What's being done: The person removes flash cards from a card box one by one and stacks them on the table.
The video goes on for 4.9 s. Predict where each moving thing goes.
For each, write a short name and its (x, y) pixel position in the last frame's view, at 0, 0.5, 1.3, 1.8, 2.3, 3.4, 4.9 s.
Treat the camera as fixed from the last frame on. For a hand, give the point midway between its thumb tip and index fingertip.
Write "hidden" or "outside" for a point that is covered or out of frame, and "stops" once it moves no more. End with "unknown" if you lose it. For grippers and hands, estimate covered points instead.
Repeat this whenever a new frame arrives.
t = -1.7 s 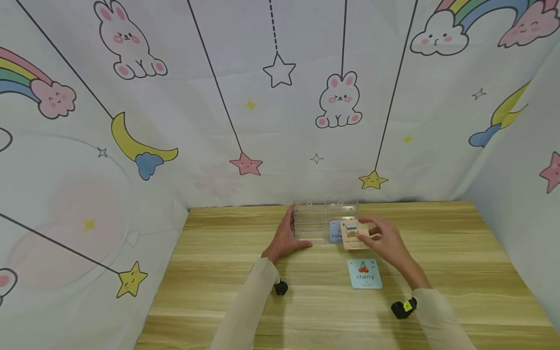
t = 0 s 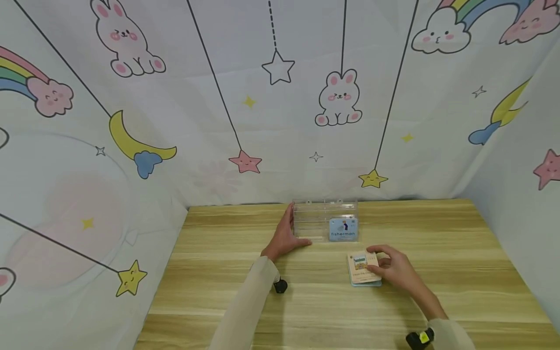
right hand: (360, 257) (361, 260) (362, 262) (361, 263) (361, 263) (360, 264) (346, 230)

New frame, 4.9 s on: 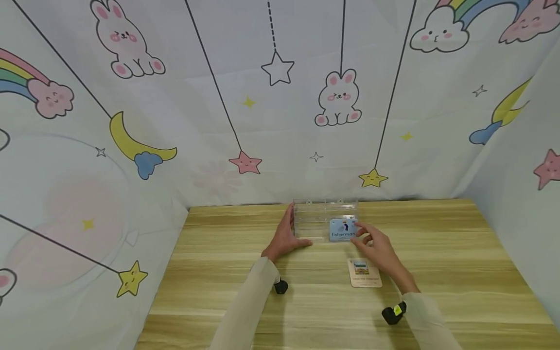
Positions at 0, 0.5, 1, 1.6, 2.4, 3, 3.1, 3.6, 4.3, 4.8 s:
blue fisherman flash card: (343, 229) (343, 230) (341, 230) (340, 230) (341, 230) (341, 227) (342, 227) (351, 231) (361, 240) (365, 254)
right hand: (347, 230) (347, 228) (346, 228) (344, 227) (342, 232) (342, 226) (342, 225) (348, 226) (358, 232) (362, 245)

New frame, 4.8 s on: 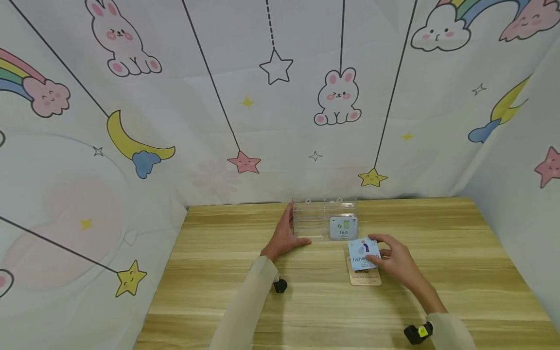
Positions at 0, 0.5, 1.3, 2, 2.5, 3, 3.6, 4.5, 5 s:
blue fisherman flash card: (364, 254) (365, 265) (364, 269) stops
right hand: (361, 245) (362, 255) (360, 260) (360, 263) (359, 263) (359, 264) (360, 255) (349, 227) (348, 226)

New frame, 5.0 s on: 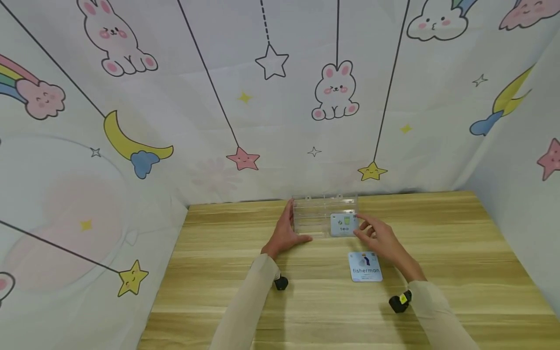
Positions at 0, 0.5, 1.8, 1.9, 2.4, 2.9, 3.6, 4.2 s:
blue tea flash card: (344, 225) (344, 225) (340, 225) (340, 225) (340, 227) (341, 226) (347, 224) (361, 231)

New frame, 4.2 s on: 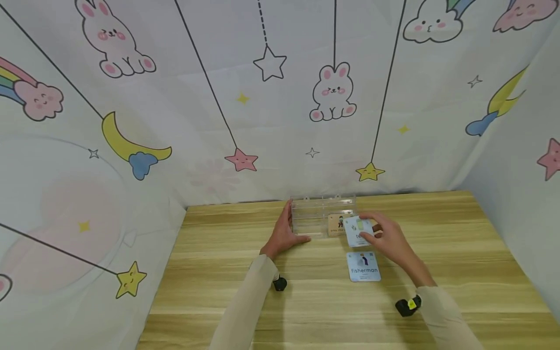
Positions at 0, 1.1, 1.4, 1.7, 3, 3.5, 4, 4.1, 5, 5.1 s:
blue tea flash card: (359, 231) (366, 259) (363, 261) (363, 263) stops
right hand: (353, 224) (361, 250) (359, 253) (358, 255) (358, 260) (358, 261) (359, 252) (360, 249) (345, 223) (345, 223)

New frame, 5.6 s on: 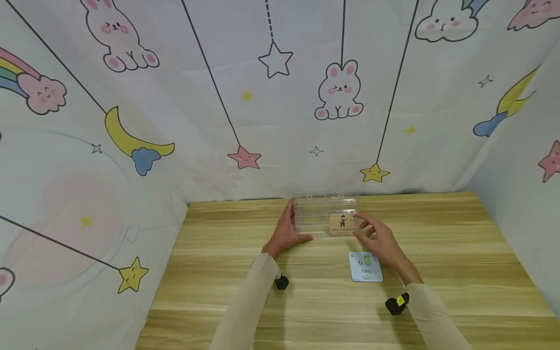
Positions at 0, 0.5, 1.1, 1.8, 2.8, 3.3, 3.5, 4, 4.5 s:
orange flash card with guitar player: (343, 225) (340, 225) (341, 226) (349, 223) (365, 250) (366, 262) (365, 264) stops
right hand: (348, 222) (346, 221) (340, 223) (345, 218) (361, 241) (361, 252) (361, 254) stops

